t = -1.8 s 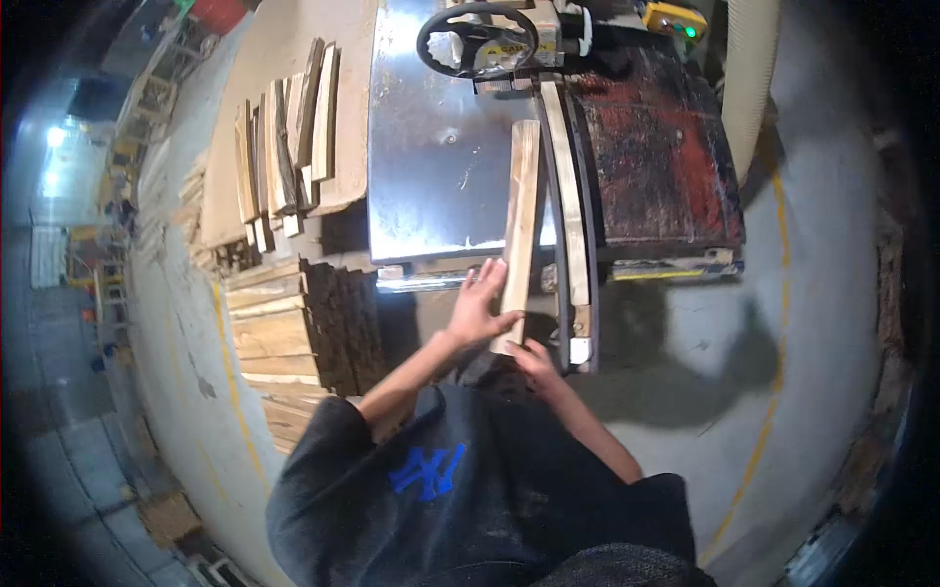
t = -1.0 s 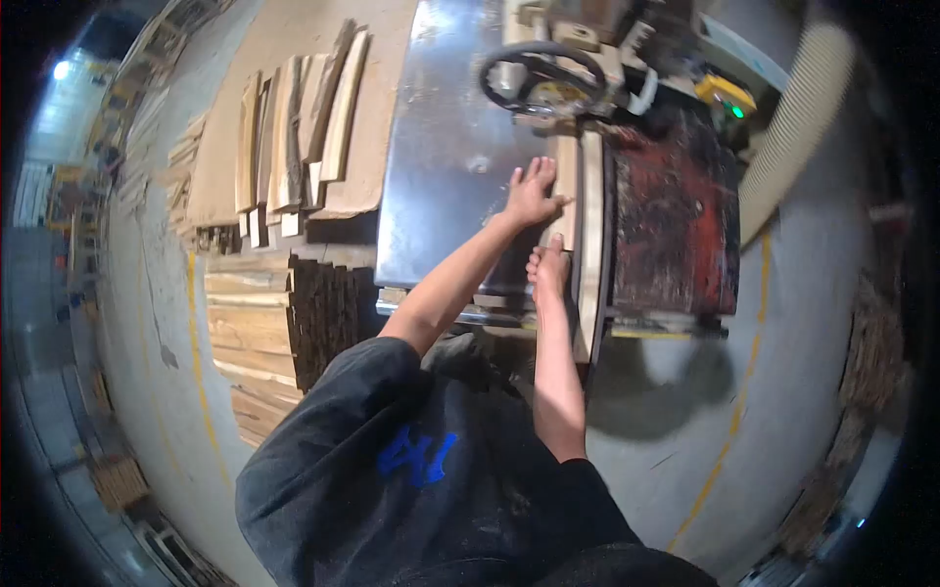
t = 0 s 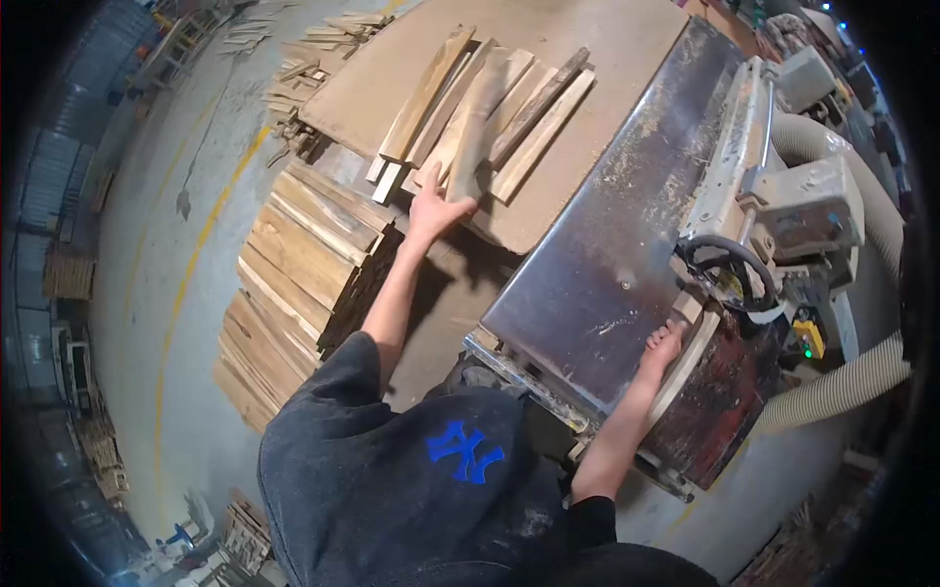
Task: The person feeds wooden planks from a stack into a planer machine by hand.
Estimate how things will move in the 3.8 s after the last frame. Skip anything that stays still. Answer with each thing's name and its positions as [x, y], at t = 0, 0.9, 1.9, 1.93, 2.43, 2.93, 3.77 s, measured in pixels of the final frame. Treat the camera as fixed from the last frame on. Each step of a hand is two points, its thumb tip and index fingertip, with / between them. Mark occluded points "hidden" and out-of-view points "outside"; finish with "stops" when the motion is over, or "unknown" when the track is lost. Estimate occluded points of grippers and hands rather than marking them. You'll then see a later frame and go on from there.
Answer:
tan plank with bark edge: [477, 128] [639, 393] [678, 326] [682, 321] [689, 308] hidden hidden
dark bark-covered plank: [539, 107] [539, 107] [539, 107] [539, 107] [523, 154] [519, 236] [703, 134]
left hand: [463, 195]/[445, 172] [584, 438]/[597, 398] [582, 179]/[580, 169] [564, 166]/[559, 153] [482, 188]/[512, 196] [486, 310]/[520, 304] [668, 171]/[669, 173]
right hand: [685, 322]/[667, 318] [581, 448]/[568, 436] [668, 350]/[646, 351] [669, 347]/[648, 348] [667, 334]/[651, 334] [616, 389]/[601, 389] [623, 400]/[613, 394]

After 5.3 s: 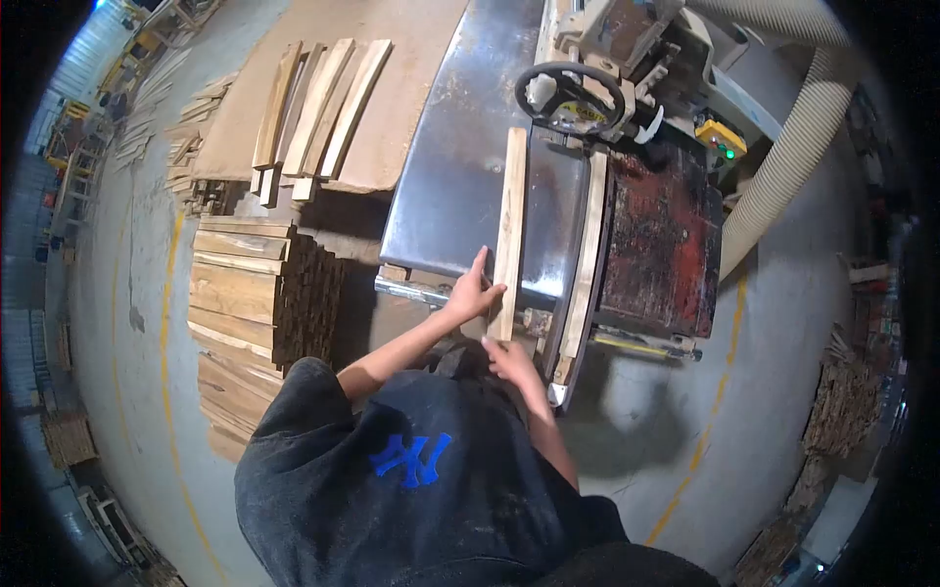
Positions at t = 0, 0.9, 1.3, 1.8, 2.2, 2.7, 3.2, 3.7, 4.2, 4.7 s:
pale wooden plank: [510, 232] [429, 204] [422, 206] [417, 205] [404, 208] [434, 188] [516, 269] [573, 239] [568, 170] [535, 144]
narrow pale wood strip: [589, 252] [546, 247] [452, 208] stops
left hand: [503, 289]/[481, 249] [446, 292]/[432, 264] [446, 289]/[426, 251] [446, 292]/[427, 254] [401, 253]/[407, 240] [404, 234]/[444, 231] [492, 293]/[503, 294] [557, 275]/[546, 239] [573, 195]/[558, 168] [348, 100]/[334, 90]
right hand: [487, 341]/[490, 351] [538, 313]/[549, 301] [452, 253]/[454, 243] [457, 266]/[462, 279] [417, 347]/[419, 329] [399, 342]/[404, 341] [502, 344]/[483, 343] [537, 314]/[520, 316] [557, 227]/[540, 238] [568, 191]/[551, 202]

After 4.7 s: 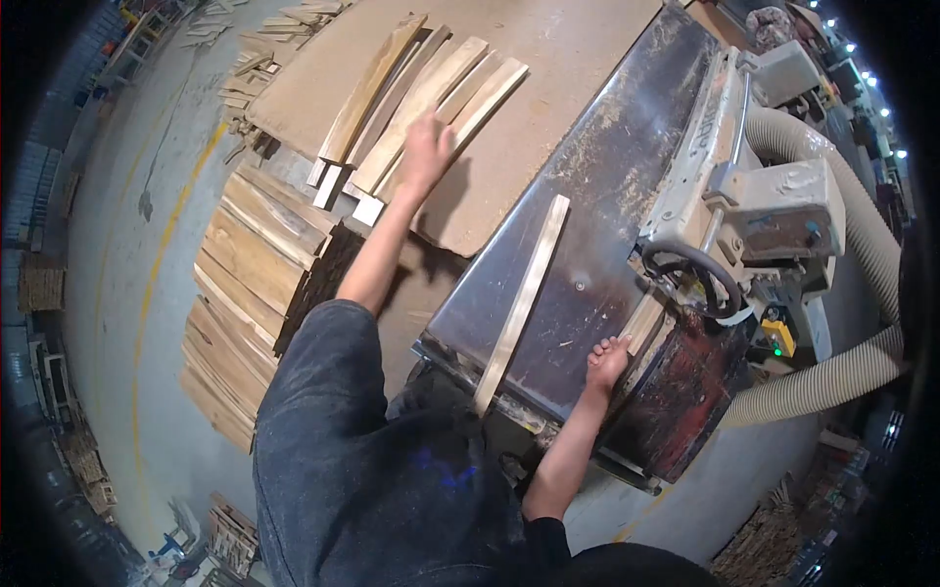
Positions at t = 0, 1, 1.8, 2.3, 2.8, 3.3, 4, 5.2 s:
light narrow plank: [482, 106] [478, 201] [719, 72] hidden hidden hidden hidden hidden
tan wooden plank: [461, 94] [462, 182] [488, 131] [466, 202] [559, 381] [626, 370] [637, 331] hidden
wide pale plank: [414, 110] [414, 110] [414, 110] [414, 110] [414, 110] [414, 110] [414, 110] [544, 358]
left hand: [463, 136]/[451, 114] [437, 264]/[455, 257] [615, 140]/[611, 105] [459, 226]/[471, 221] [531, 402]/[535, 372] [608, 384]/[605, 355] [594, 242]/[596, 237] [532, 397]/[531, 369]
right hand: [632, 336]/[613, 339] [567, 366]/[556, 370] [539, 362]/[536, 370] [530, 367]/[531, 371] [519, 450]/[501, 432] [566, 421]/[553, 410] [627, 346]/[607, 350] [493, 457]/[500, 436]

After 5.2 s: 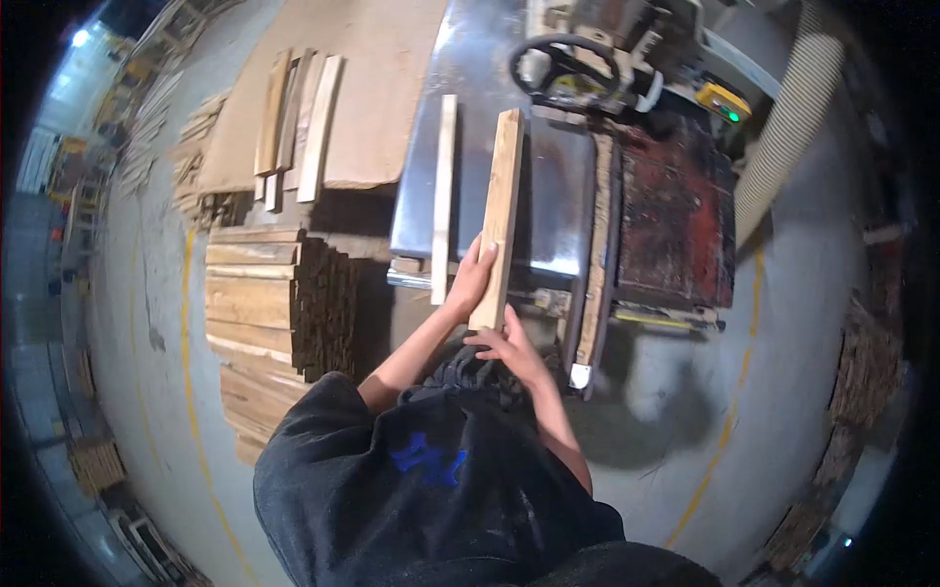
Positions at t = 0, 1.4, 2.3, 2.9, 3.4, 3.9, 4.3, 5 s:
wide pale plank: [498, 220] [577, 157] hidden hidden hidden hidden hidden hidden
golden brown plank: [272, 113] [272, 113] [268, 138] hidden hidden hidden hidden hidden
left hand: [494, 245]/[487, 230] [476, 97]/[480, 87] [276, 140]/[264, 143] [256, 174]/[245, 173] [382, 319]/[379, 321] [381, 331]/[380, 332] [393, 357]/[401, 363] [424, 353]/[428, 364]
right hand: [489, 322]/[492, 305] [575, 171]/[562, 189] [538, 174]/[538, 194] [515, 186]/[524, 205] [536, 184]/[542, 193] [537, 173]/[542, 182] [540, 181]/[545, 190] [546, 185]/[550, 193]

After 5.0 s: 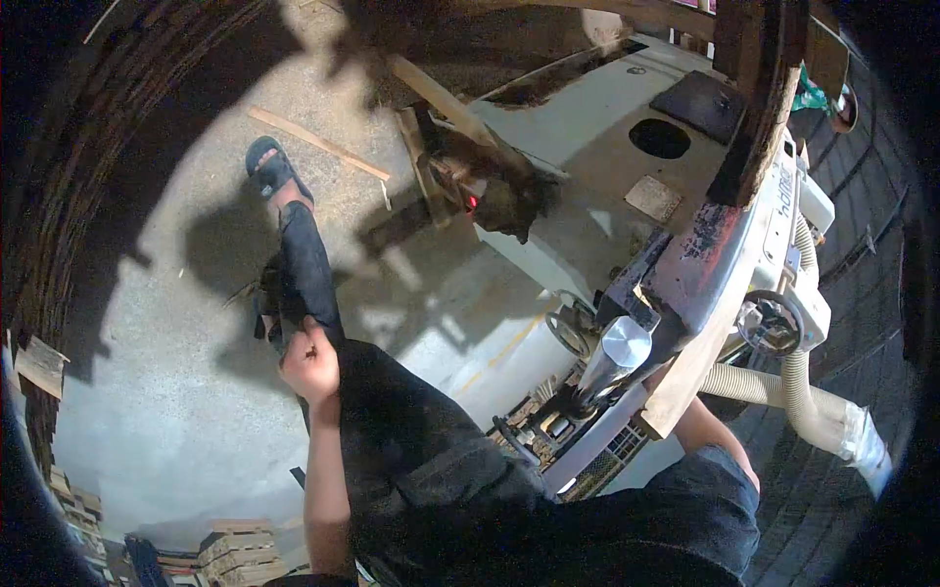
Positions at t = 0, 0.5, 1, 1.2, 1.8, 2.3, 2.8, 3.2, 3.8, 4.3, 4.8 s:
long pale plank: [780, 8] [780, 8] [780, 8] [780, 8] [780, 8] [780, 8] [780, 8] [780, 8] [780, 8] [808, 62] [703, 306]
left hand: [309, 319]/[313, 350] [319, 321]/[323, 355] [318, 327]/[322, 360] [317, 326]/[322, 358] [320, 321]/[322, 351] [319, 319]/[322, 348] [319, 319]/[323, 349] [327, 319]/[316, 331] [835, 180]/[873, 150] [882, 187]/[843, 166] [673, 426]/[672, 382]
right hand: [676, 317]/[664, 316] [683, 314]/[670, 313] [685, 313]/[672, 312] [686, 311]/[673, 310] [686, 313]/[673, 310] [692, 315]/[678, 312] [687, 316]/[672, 312] [679, 332]/[663, 327] [692, 337]/[672, 339] [688, 336]/[668, 336] [648, 454]/[632, 430]

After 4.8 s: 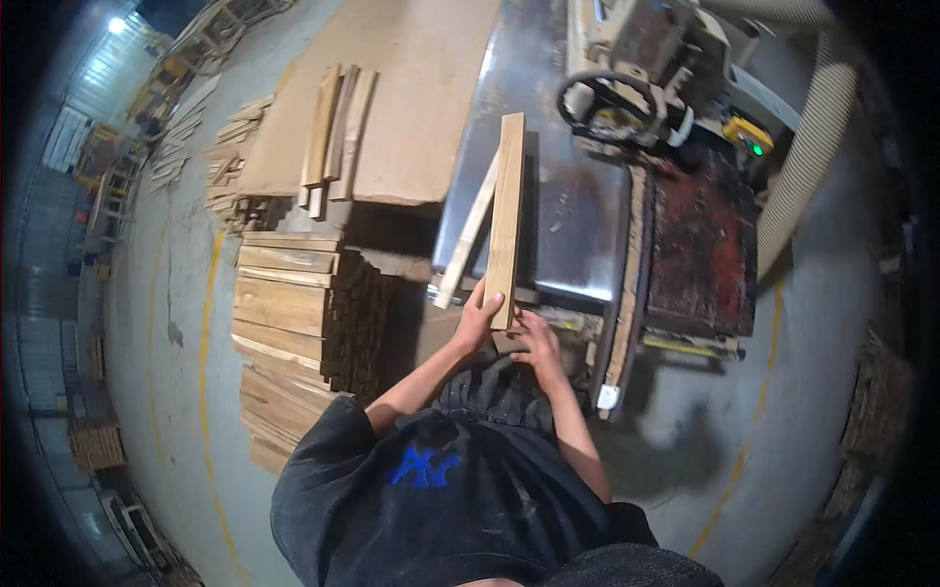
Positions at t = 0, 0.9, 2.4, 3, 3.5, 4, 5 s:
narrow pale wood strip: [470, 227] [470, 227] [446, 202] stops
long pale plank: [505, 220] [612, 206] hidden hidden hidden hidden hidden
golden brown plank: [320, 125] [320, 125] [346, 140] [509, 258] [613, 252] [613, 201] [605, 161]
knotty plank with dark side: [341, 123] [341, 123] [341, 123] [341, 123] [341, 123] [341, 123] [409, 179]
left hand: [496, 293]/[493, 275] [613, 228]/[599, 182] [362, 171]/[355, 187] [505, 325]/[490, 297] [605, 307]/[588, 269] [612, 215]/[600, 187] [402, 227]/[429, 226]
right hand: [533, 320]/[524, 315] [594, 248]/[581, 260] [449, 279]/[443, 259] [500, 359]/[506, 334] [582, 340]/[567, 338] [602, 237]/[590, 245] [568, 240]/[558, 246]

